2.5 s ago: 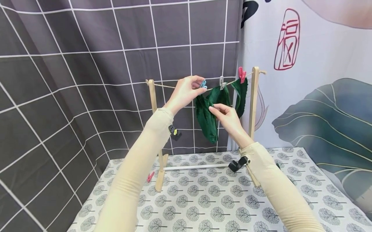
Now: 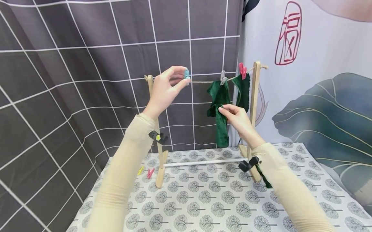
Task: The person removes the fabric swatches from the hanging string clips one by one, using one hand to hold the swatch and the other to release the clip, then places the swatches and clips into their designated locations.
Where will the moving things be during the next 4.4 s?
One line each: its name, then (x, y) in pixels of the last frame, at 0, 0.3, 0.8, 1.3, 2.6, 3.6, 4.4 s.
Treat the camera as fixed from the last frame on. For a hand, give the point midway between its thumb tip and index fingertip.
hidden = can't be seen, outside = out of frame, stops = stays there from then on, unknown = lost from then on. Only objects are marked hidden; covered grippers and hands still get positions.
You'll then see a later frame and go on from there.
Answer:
light blue clothespin: (187, 75) (178, 78) (161, 87) (142, 95) (121, 146) (125, 166) (128, 168)
green fabric swatch: (221, 126) (225, 126) (242, 129) (260, 128) (304, 159) (298, 176) (297, 176)
left hand: (190, 74) (181, 75) (163, 82) (144, 91) (121, 146) (126, 166) (129, 170)
right hand: (222, 107) (227, 108) (240, 109) (261, 110) (310, 142) (297, 164) (296, 166)

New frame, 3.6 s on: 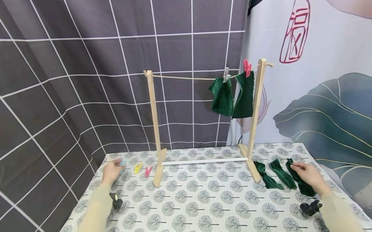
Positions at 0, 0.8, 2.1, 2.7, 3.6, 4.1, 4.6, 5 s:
light blue clothespin: (123, 164) (126, 166) (126, 168) (126, 170) stops
left hand: (124, 164) (126, 168) (127, 169) (123, 170) (133, 141) (152, 140) (166, 131) (175, 113)
right hand: (298, 165) (296, 167) (297, 168) (299, 167) (289, 147) (274, 142) (261, 124) (249, 108)

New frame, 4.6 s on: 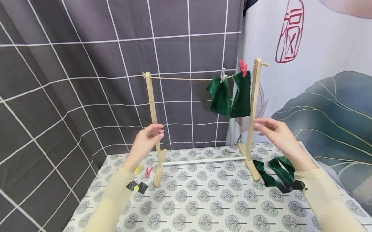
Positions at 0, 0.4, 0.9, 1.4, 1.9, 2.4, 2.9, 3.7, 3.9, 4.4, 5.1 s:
green fabric swatch: (220, 97) (220, 97) (220, 97) (220, 97) (220, 97) (220, 99) (221, 102) stops
left hand: (165, 131) (174, 113) (193, 95) (208, 83) (218, 76) (223, 74) (226, 72) (229, 77) stops
right hand: (258, 123) (246, 107) (237, 97) (236, 93) (230, 91) (230, 95) (230, 97) (229, 99) stops

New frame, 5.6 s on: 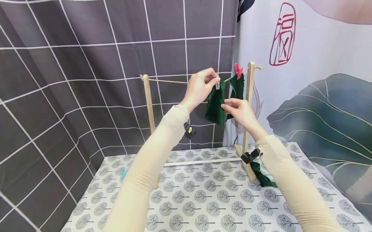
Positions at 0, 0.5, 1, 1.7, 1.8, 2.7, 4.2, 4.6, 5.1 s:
gray clothespin: (217, 83) (210, 83) (202, 85) (191, 78) (191, 76) (167, 101) (121, 151) (123, 176) (127, 186)
green fabric swatch: (216, 106) (214, 105) (222, 127) (227, 137) (227, 137) (244, 156) (288, 180) (286, 194) (284, 205)
left hand: (221, 78) (213, 77) (205, 80) (192, 74) (191, 72) (165, 97) (121, 150) (125, 170) (129, 182)
right hand: (225, 103) (225, 105) (225, 114) (229, 123) (229, 123) (242, 141) (293, 166) (289, 178) (279, 189)

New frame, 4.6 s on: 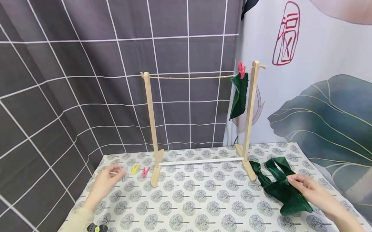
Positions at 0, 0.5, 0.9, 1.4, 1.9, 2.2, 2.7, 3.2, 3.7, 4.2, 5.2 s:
gray clothespin: (123, 175) (126, 186) (129, 191) (131, 192) (134, 192) (134, 192) (134, 192) (135, 191) (135, 191) (135, 191) hidden
green fabric swatch: (288, 195) (285, 206) (285, 208) (285, 209) (280, 210) stops
left hand: (124, 169) (129, 181) (133, 185) (135, 187) (139, 188) (140, 189) (140, 189) (138, 182) (146, 160) (174, 128) (224, 78)
right hand: (290, 179) (280, 190) (279, 195) (278, 198) (270, 201) (270, 201) (270, 201) (274, 197) (279, 168) (273, 122) (250, 87)

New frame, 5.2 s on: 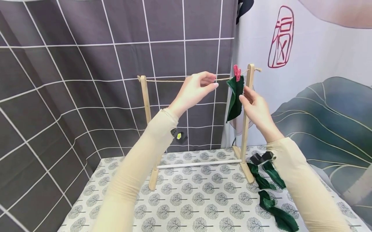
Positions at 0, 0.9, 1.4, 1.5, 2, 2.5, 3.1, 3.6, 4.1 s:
red clothespin: (237, 73) (237, 72) (236, 73) (236, 73) (234, 74) (231, 75) (228, 76) (220, 70) (212, 72)
green fabric swatch: (235, 99) (234, 99) (235, 100) (235, 100) (236, 101) (235, 103) (235, 103) (237, 105) (239, 110)
left hand: (220, 81) (242, 66) (241, 68) (241, 68) (238, 69) (236, 70) (233, 70) (222, 64) (213, 66)

